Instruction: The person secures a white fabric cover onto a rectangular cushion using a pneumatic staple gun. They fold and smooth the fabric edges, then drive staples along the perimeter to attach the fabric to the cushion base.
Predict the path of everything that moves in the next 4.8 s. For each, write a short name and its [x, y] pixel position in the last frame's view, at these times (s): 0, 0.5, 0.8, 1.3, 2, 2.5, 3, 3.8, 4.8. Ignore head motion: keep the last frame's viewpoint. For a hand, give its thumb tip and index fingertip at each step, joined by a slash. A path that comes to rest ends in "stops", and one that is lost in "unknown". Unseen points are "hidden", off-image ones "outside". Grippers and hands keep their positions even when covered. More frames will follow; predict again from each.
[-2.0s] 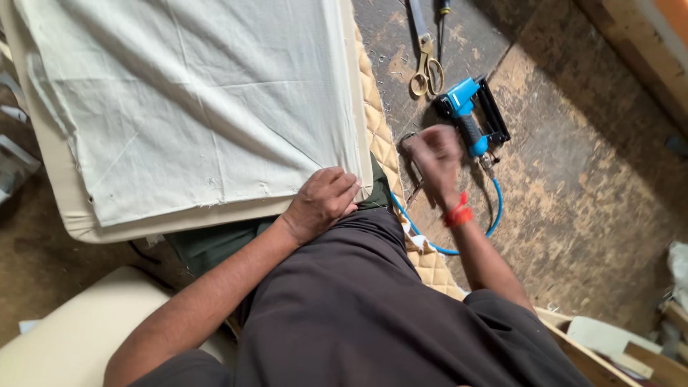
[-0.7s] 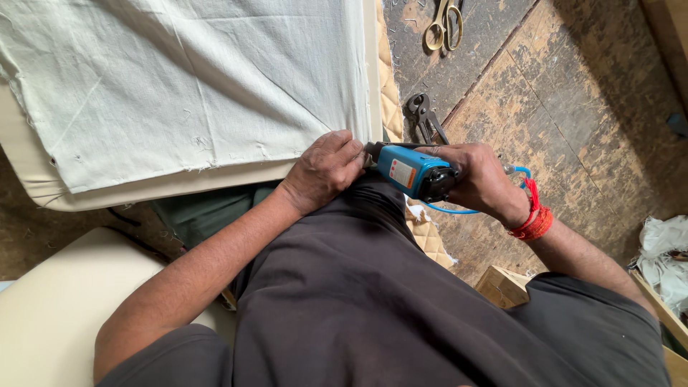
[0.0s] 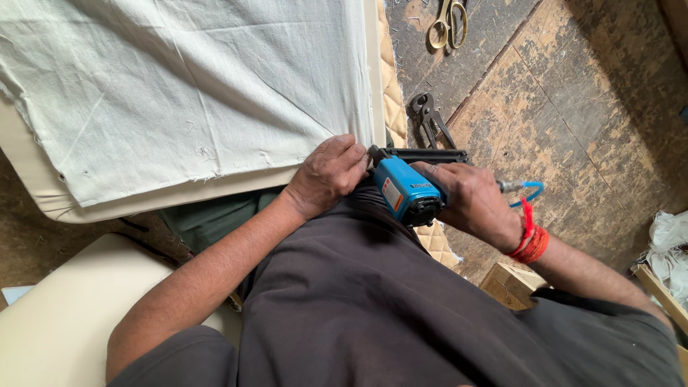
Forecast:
blue pneumatic staple gun: [412, 185] [411, 169] [446, 141] [430, 23] [433, 24] [433, 24] [430, 18] outside outside
beige cushion with white fabric cover: [193, 65] [190, 60] [186, 53] [184, 12] [179, 17] outside [170, 4] [172, 8] [178, 10]
left hand: [360, 165]/[362, 157] [359, 164]/[361, 153] [360, 170]/[364, 153] [358, 159]/[364, 146] outside outside outside outside outside
right hand: [420, 200]/[412, 164] [428, 187]/[415, 152] [443, 163]/[439, 121] [402, 34]/outside [350, 79]/[341, 65] [388, 67]/[402, 32] [420, 51]/outside outside outside

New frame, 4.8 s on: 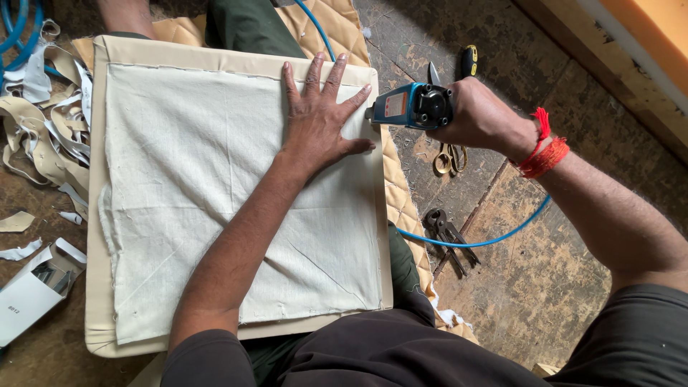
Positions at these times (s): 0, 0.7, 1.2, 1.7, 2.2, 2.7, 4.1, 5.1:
blue pneumatic staple gun: [416, 108] [420, 146] [433, 166] [422, 175] [435, 184] [423, 206] [440, 243] [420, 263]
beige cushion with white fabric cover: [239, 193] [237, 194] [240, 192] [239, 192] [241, 187] [237, 189] [238, 203] [242, 210]
left hand: [378, 156]/[367, 92] [382, 172]/[369, 94] [378, 201]/[367, 125] [381, 205]/[368, 134] [379, 220]/[369, 152] [380, 230]/[368, 157] [371, 231]/[372, 192] [381, 263]/[369, 196]
right hand: [433, 130]/[442, 124] [437, 165]/[426, 141] [441, 185]/[445, 169] [437, 186]/[431, 169] [448, 200]/[443, 179] [439, 222]/[435, 200] [455, 254]/[443, 232] [448, 271]/[427, 243]

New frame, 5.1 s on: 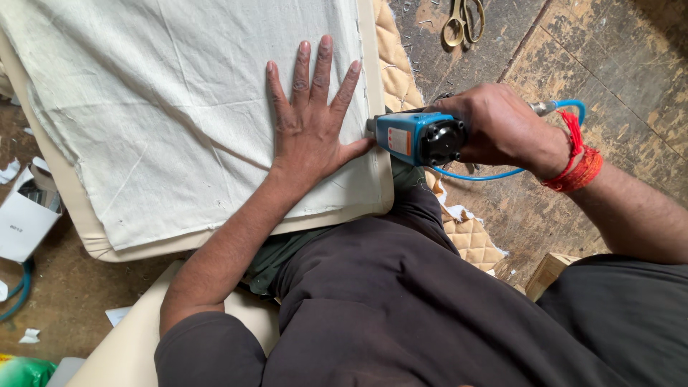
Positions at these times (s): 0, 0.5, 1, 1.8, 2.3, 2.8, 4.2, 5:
blue pneumatic staple gun: [420, 138] [430, 167] [420, 163] [429, 194] [420, 182] [438, 208] [469, 100] [469, 100]
beige cushion with white fabric cover: [210, 91] [212, 94] [212, 99] [217, 121] [219, 123] [220, 128] [239, 76] [176, 29]
left hand: [378, 147]/[358, 64] [376, 176]/[370, 117] [374, 180]/[367, 118] [357, 186]/[357, 169] [361, 193]/[357, 169] [356, 183]/[357, 169] [113, 143]/[107, 142] [181, 197]/[194, 200]
right hand: [453, 145]/[428, 114] [450, 180]/[429, 141] [444, 174]/[425, 142] [446, 211]/[424, 172] [448, 192]/[434, 173] [457, 224]/[433, 187] [383, 126]/[381, 100] [298, 151]/[283, 140]

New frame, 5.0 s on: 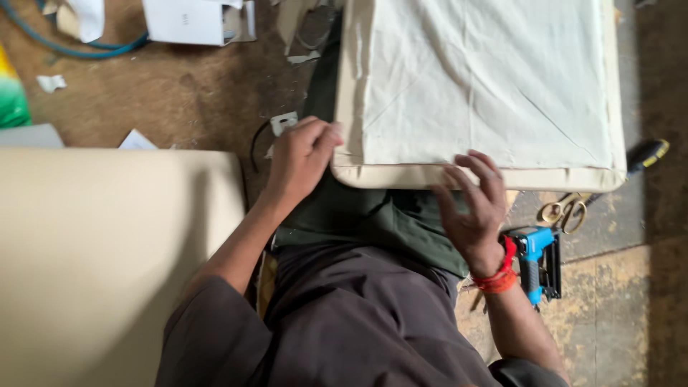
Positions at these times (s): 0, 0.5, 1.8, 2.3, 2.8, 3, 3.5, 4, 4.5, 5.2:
beige cushion with white fabric cover: [478, 59] [480, 45] [472, 64] [472, 66] [473, 65] [472, 66] [471, 56] [472, 58] [471, 59] [476, 64]
left hand: [339, 128]/[334, 138] [379, 151]/[360, 153] [379, 164]/[369, 157] [372, 173]/[367, 166] [366, 153]/[361, 157] [365, 156]/[360, 160] [379, 167]/[364, 153] [361, 159]/[355, 153] [358, 133]/[346, 123] [356, 127]/[352, 122]
right hand: [437, 183]/[447, 168] [384, 168]/[388, 151] [382, 160]/[388, 150] [376, 169]/[377, 161] [366, 166]/[369, 161] [362, 174]/[372, 155] [389, 156]/[389, 146] [379, 159]/[382, 152] [369, 160]/[372, 154] [374, 157]/[376, 146]

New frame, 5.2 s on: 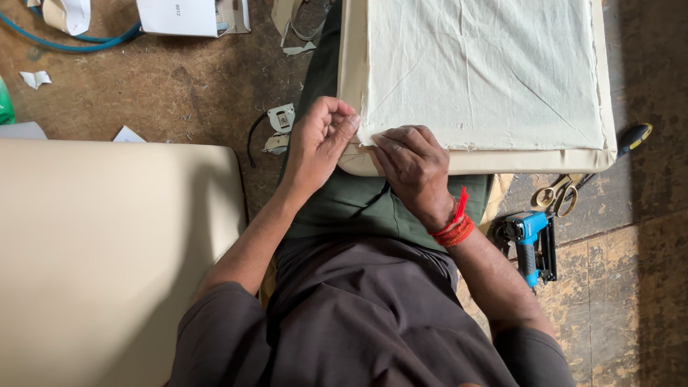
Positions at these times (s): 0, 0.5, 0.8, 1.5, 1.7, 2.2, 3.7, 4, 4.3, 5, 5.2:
beige cushion with white fabric cover: [475, 52] [468, 55] [469, 56] [478, 48] [478, 48] [467, 65] [475, 66] stops
left hand: [357, 118]/[352, 114] [362, 138]/[343, 134] [358, 136]/[349, 139] [360, 128]/[352, 139] [351, 115]/[352, 130] [375, 156]/[346, 159] [356, 158]/[344, 161] [360, 153]/[357, 148] [361, 153]/[359, 152] [376, 146]/[366, 154] [369, 141]/[361, 150]
right hand: [376, 148]/[378, 137] [362, 145]/[376, 147] [362, 146]/[374, 146] [373, 142]/[376, 129] [376, 143]/[376, 132] [369, 159]/[374, 159] [361, 160]/[368, 160] [364, 164]/[368, 163] [363, 161]/[388, 165] [359, 162]/[389, 165] [356, 162]/[381, 157]

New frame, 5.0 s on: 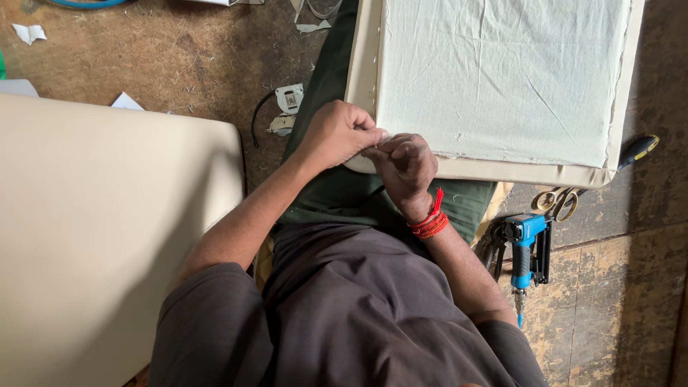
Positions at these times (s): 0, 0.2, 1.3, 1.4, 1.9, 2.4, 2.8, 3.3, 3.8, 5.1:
beige cushion with white fabric cover: [498, 54] [497, 54] [495, 38] [495, 37] [497, 30] [498, 32] [500, 33] [497, 41] [499, 35] [494, 36]
left hand: [384, 132]/[372, 140] [377, 127]/[367, 135] [386, 96]/[375, 107] [380, 97]/[371, 99] [388, 97]/[378, 71] [379, 98]/[371, 108] [384, 105]/[360, 132] [374, 116]/[373, 122] [375, 116]/[374, 128] [389, 111]/[376, 126]
right hand: [365, 147]/[397, 152] [362, 147]/[389, 143] [399, 129]/[401, 114] [399, 130]/[402, 117] [402, 121]/[405, 108] [387, 125]/[394, 115] [380, 116]/[407, 108] [400, 142]/[402, 135] [398, 124]/[396, 140] [376, 131]/[387, 119]

